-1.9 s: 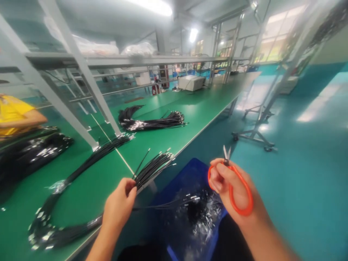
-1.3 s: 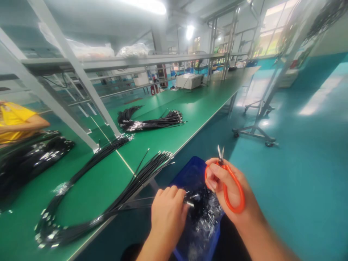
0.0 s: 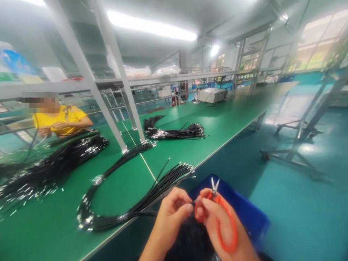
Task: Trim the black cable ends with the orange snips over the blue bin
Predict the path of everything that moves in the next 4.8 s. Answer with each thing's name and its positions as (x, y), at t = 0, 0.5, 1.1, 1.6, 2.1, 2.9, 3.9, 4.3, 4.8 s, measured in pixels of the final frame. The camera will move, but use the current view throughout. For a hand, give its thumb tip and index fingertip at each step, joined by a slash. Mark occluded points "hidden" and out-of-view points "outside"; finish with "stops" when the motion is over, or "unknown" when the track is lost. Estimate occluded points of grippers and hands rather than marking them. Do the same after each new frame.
orange-handled snips: (219, 210) (220, 215) (210, 213) (210, 213) (209, 213) (204, 211) (202, 210) (208, 215) (192, 210)
left hand: (194, 205)/(189, 206) (196, 212)/(195, 220) (196, 204)/(191, 208) (188, 196)/(188, 207) (183, 201)/(183, 200) (188, 207)/(188, 211) (186, 206)/(183, 213) (183, 204)/(181, 209) (180, 203)/(179, 208)
right hand: (206, 199)/(204, 196) (199, 200)/(206, 195) (195, 200)/(198, 198) (198, 201)/(197, 200) (194, 200)/(196, 197) (188, 194)/(194, 191) (185, 196)/(192, 193) (191, 199)/(196, 194) (189, 202)/(185, 203)

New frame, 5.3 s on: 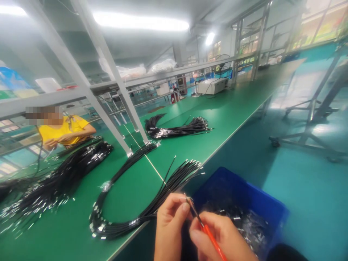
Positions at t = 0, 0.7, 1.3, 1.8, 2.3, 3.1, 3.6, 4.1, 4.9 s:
orange-handled snips: (209, 216) (213, 224) (214, 227) (224, 224) (233, 212) (230, 222) (225, 221) (221, 223) (246, 205)
black cable: (151, 217) (154, 217) (156, 217) (158, 216) (162, 214) (157, 216) (153, 217) (154, 217) (153, 211)
left hand: (189, 203)/(189, 205) (193, 202)/(193, 204) (194, 203)/(197, 207) (196, 201)/(201, 201) (205, 203)/(209, 213) (199, 200)/(199, 206) (200, 206)/(198, 210) (199, 206)/(197, 210) (167, 195)/(171, 194)

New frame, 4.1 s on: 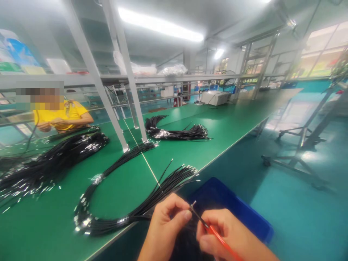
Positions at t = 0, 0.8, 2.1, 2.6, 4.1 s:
orange-handled snips: (212, 232) (239, 217) (224, 223) (221, 221) (215, 216)
black cable: hidden hidden (150, 217) (150, 218) (141, 219)
left hand: (192, 212)/(189, 216) (158, 197)/(162, 197) (200, 222)/(194, 226) (202, 222)/(192, 222) (181, 205)/(188, 197)
right hand: (196, 243)/(202, 243) (222, 204)/(220, 202) (204, 207)/(209, 202) (203, 209)/(204, 204) (199, 205)/(202, 200)

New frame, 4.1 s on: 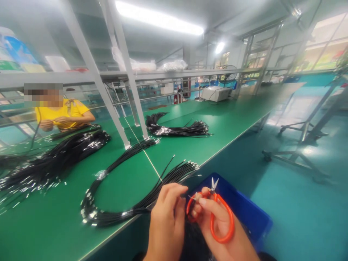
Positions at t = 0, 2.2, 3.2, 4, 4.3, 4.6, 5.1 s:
orange-handled snips: (216, 207) hidden (205, 229) (211, 226) (223, 213) stops
black cable: (145, 211) (146, 210) (147, 211) (152, 210) stops
left hand: (183, 198)/(190, 191) (185, 202)/(187, 203) (188, 200)/(187, 203) (191, 200)/(194, 202) (194, 202)/(196, 207) (197, 205)/(198, 214) (196, 204)/(196, 212)

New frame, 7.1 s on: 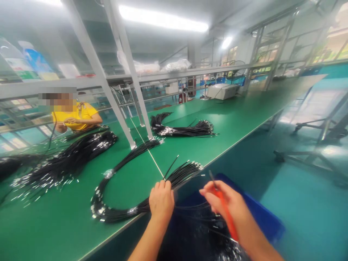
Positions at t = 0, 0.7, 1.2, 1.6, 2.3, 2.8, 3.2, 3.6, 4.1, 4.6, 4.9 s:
orange-handled snips: (223, 203) (230, 205) (227, 206) (225, 204) (220, 203) (219, 202) (218, 202) (218, 201) (214, 199) (206, 209) (205, 210)
black cable: hidden (159, 210) (159, 209) (158, 208) (153, 208) (154, 208) (154, 209) stops
left hand: (169, 190)/(172, 190) (200, 199)/(202, 201) (203, 207)/(199, 212) (206, 212)/(197, 215) (197, 192)/(195, 199) (202, 195)/(198, 198) (196, 197)/(202, 195) (193, 202)/(198, 201) (196, 203)/(195, 208) stops
right hand: (203, 193)/(205, 194) (213, 193)/(216, 190) (209, 192)/(214, 189) (205, 192)/(211, 194) (202, 197)/(205, 192) (202, 196)/(205, 191) (202, 194)/(206, 189) (201, 193)/(204, 190) (194, 188)/(200, 190) (195, 195)/(196, 193) (195, 196)/(194, 197)

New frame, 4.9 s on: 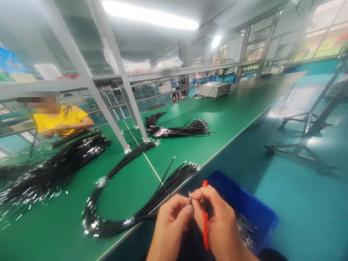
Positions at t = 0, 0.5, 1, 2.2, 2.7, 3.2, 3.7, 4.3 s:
orange-handled snips: (205, 214) (206, 229) (202, 224) (208, 225) (220, 208) (215, 209) (219, 205) (218, 206)
black cable: (150, 217) (146, 219) (149, 217) (153, 218) (155, 216) (155, 216) (159, 215) (160, 215)
left hand: (196, 206)/(194, 213) (185, 197)/(186, 201) (189, 202)/(192, 205) (191, 203)/(195, 206) (195, 202)/(199, 207) (196, 204)/(199, 212) (199, 205)/(202, 216) (198, 205)/(201, 217)
right hand: (194, 200)/(193, 201) (190, 226)/(191, 225) (183, 221)/(188, 226) (190, 221)/(195, 227) (202, 200)/(207, 193) (199, 204)/(206, 194) (204, 191)/(209, 190) (205, 197)/(210, 191)

